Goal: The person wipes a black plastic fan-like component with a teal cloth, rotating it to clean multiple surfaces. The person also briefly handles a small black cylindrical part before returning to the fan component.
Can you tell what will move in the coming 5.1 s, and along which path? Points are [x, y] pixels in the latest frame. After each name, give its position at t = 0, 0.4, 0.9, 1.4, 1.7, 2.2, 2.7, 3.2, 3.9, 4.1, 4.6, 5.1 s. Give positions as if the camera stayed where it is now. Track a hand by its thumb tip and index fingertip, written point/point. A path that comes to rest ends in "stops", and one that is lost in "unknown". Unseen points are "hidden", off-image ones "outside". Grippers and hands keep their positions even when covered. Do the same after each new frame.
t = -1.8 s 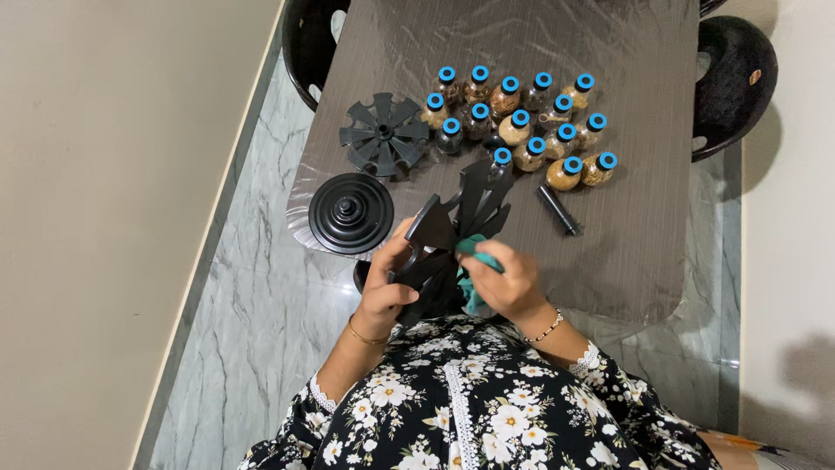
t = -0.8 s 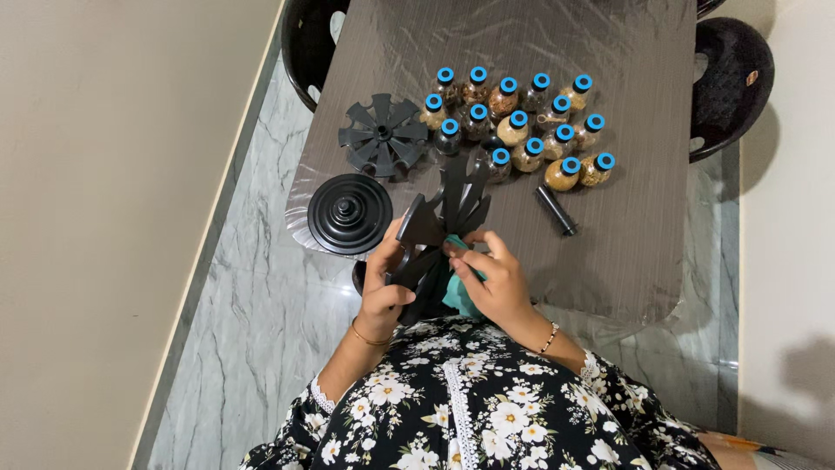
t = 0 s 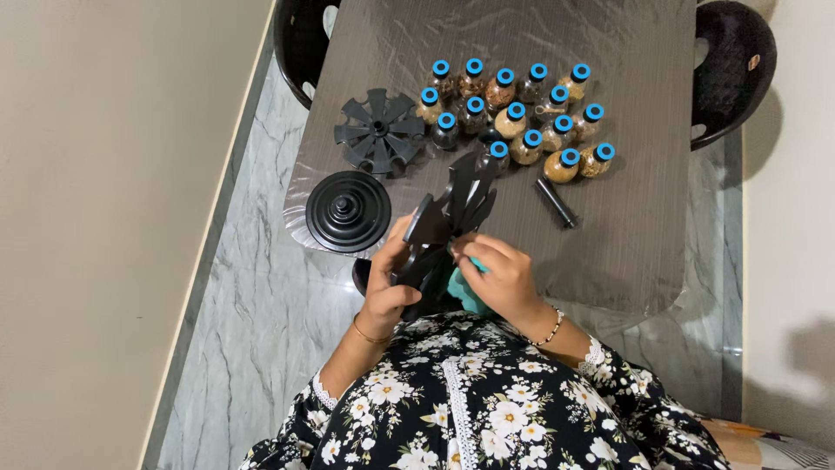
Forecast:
large black spoked plastic rack disc: [444, 235] [409, 211] [421, 230] [446, 242] [444, 249] [428, 223] [418, 203] [406, 202] [421, 212] [406, 206] [409, 204] [383, 193]
teal cloth: [467, 282] [473, 270] [493, 268] [511, 267] [513, 263] [520, 240] [444, 265] [431, 273] [449, 275] [436, 273] [441, 261] [440, 241]
left hand: [410, 301]/[429, 223] [360, 245]/[351, 191] [330, 224]/[360, 205] [363, 259]/[374, 204] [379, 287]/[409, 233] [369, 246]/[401, 219] [419, 254]/[404, 208] [403, 251]/[379, 209] [423, 259]/[416, 231] [407, 253]/[392, 217] [411, 250]/[391, 210] [393, 239]/[356, 204]
right hand: [459, 255]/[461, 247] [490, 250]/[476, 233] [493, 250]/[503, 228] [516, 207]/[511, 196] [501, 200]/[496, 195] [526, 187]/[542, 161] [431, 231]/[433, 222] [432, 242]/[430, 232] [435, 241]/[438, 232] [435, 261]/[434, 251] [439, 255]/[437, 246] [437, 235]/[434, 222]

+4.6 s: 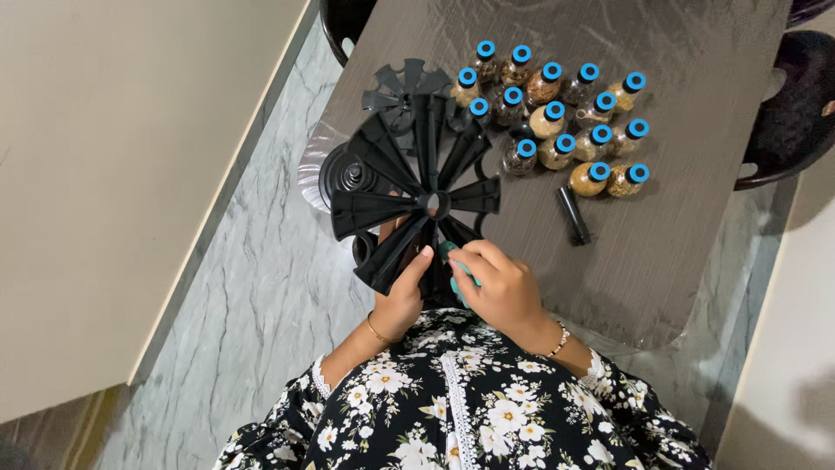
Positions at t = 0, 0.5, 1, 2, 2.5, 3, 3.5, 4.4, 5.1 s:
large black spoked plastic rack disc: [433, 204] [409, 187] [392, 187] [417, 220] [373, 196] [379, 197] [372, 185] [386, 197] [414, 221]
teal cloth: [455, 269] [458, 247] [443, 237] [450, 276] [445, 264] [437, 274] [422, 273] [443, 276] [438, 281]
left hand: [426, 251]/[413, 205] [410, 236]/[378, 193] [392, 239]/[358, 189] [403, 264]/[380, 201] [363, 245]/[337, 180] [366, 244]/[344, 183] [360, 232]/[339, 180] [368, 245]/[345, 181] [394, 265]/[380, 205]
right hand: [454, 262]/[454, 252] [456, 240]/[456, 228] [445, 250]/[439, 233] [449, 244]/[451, 236] [454, 269]/[443, 251] [442, 276]/[439, 255] [425, 275]/[419, 255] [457, 269]/[445, 255] [440, 255]/[446, 248]

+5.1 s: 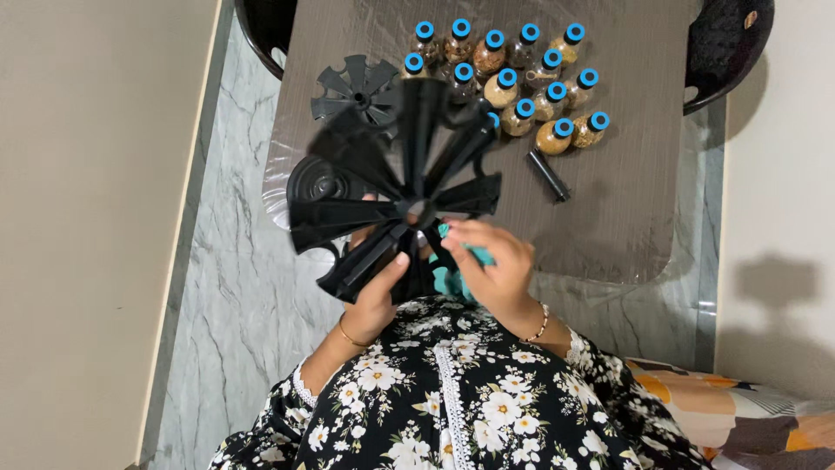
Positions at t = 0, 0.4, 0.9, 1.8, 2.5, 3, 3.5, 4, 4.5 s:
large black spoked plastic rack disc: [415, 210] [389, 204] [386, 202] [393, 196] [404, 180] [411, 189] [414, 196] [394, 186] [419, 201]
teal cloth: [454, 265] [450, 265] [442, 263] [454, 260] [429, 258] [438, 251] [434, 247] [437, 264] [437, 259]
left hand: [404, 259]/[376, 202] [381, 254]/[346, 193] [377, 248]/[347, 191] [387, 244]/[346, 184] [418, 257]/[396, 187] [402, 242]/[386, 185] [405, 247]/[390, 189] [387, 243]/[365, 181] [409, 253]/[412, 209]
right hand: [449, 238]/[455, 230] [455, 248]/[450, 239] [455, 253]/[454, 252] [465, 240]/[469, 235] [425, 273]/[417, 255] [453, 250]/[440, 232] [442, 256]/[431, 233] [436, 275]/[445, 259] [431, 275]/[430, 258]

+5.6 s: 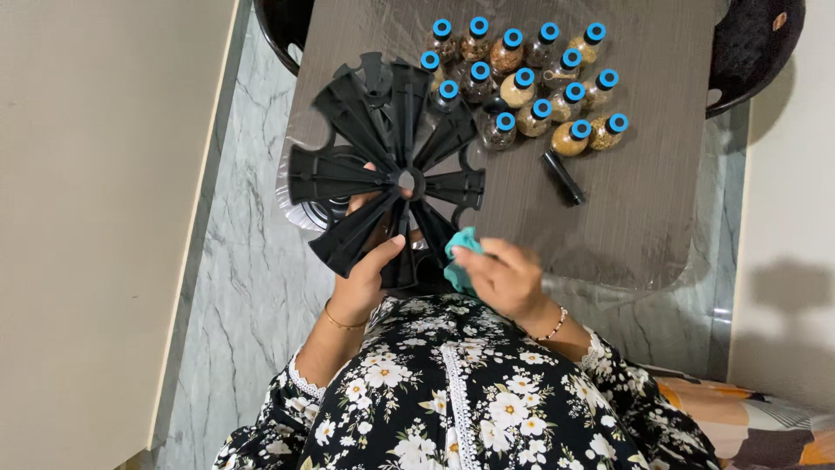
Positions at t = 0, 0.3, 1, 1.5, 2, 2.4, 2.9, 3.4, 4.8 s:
large black spoked plastic rack disc: [407, 183] [437, 201] [411, 195] [404, 189] [398, 189] [387, 190] [378, 185] [388, 185] [399, 190]
teal cloth: [462, 255] [463, 249] [461, 256] [463, 245] [468, 256] [472, 266] [436, 258] [472, 265] [463, 259]
left hand: [397, 244]/[373, 175] [421, 258]/[414, 191] [399, 254]/[378, 177] [395, 246]/[371, 178] [395, 247]/[363, 176] [390, 245]/[352, 179] [382, 242]/[343, 181] [390, 244]/[355, 183] [390, 246]/[370, 181]
right hand: [457, 263]/[462, 249] [459, 232]/[462, 220] [472, 257]/[451, 235] [472, 251]/[453, 237] [468, 254]/[461, 239] [461, 247]/[461, 236] [437, 266]/[430, 239] [464, 250]/[468, 234] [453, 269]/[452, 237]

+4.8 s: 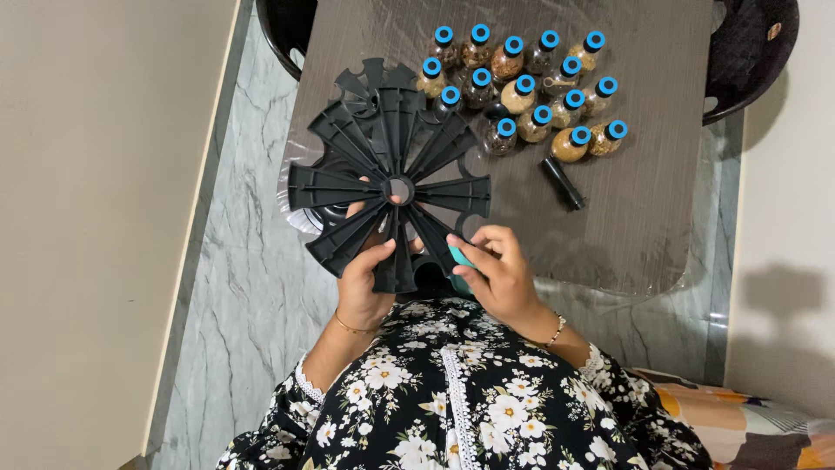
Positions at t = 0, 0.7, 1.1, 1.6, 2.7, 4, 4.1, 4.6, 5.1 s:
large black spoked plastic rack disc: [398, 192] [412, 204] [437, 215] [429, 208] [425, 212] [451, 224] [449, 222] [442, 217] [436, 214]
teal cloth: [462, 260] [450, 239] [463, 235] [474, 257] [485, 249] [472, 251] [468, 249] [472, 247] [467, 234]
left hand: [389, 246]/[369, 183] [400, 262]/[379, 188] [418, 267]/[408, 191] [413, 254]/[399, 192] [404, 254]/[396, 192] [428, 258]/[438, 217] [431, 259]/[442, 223] [422, 256]/[414, 198] [415, 254]/[407, 196]
right hand: [452, 269]/[451, 238] [454, 249]/[450, 228] [467, 231]/[473, 234] [476, 257]/[472, 238] [488, 257]/[482, 244] [474, 250]/[463, 239] [476, 249]/[463, 237] [476, 248]/[471, 236] [471, 242]/[456, 229]

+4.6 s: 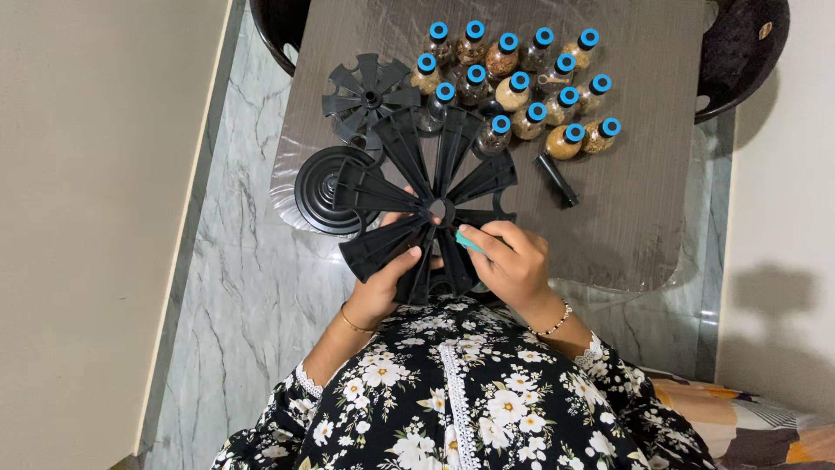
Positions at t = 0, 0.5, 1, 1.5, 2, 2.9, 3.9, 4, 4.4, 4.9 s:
large black spoked plastic rack disc: [438, 211] [432, 209] [437, 211] [443, 215] [436, 215] [434, 218] [419, 208] [419, 210] [421, 219] [417, 220]
teal cloth: [468, 242] [463, 229] [465, 234] [504, 227] [496, 231] [489, 240] [500, 233] [498, 237] [520, 252] [502, 249]
left hand: [418, 251]/[410, 193] [411, 249]/[403, 190] [416, 256]/[404, 193] [420, 255]/[414, 194] [412, 257]/[406, 192] [413, 261]/[402, 196] [400, 251]/[389, 185] [397, 253]/[391, 186] [392, 260]/[396, 194] [392, 262]/[395, 194]
right hand: [472, 243]/[467, 231] [467, 237]/[453, 223] [461, 236]/[460, 222] [504, 223]/[516, 212] [482, 241]/[498, 217] [500, 247]/[486, 223] [498, 254]/[499, 229] [486, 259]/[497, 229] [506, 270]/[525, 245] [487, 282]/[505, 244]

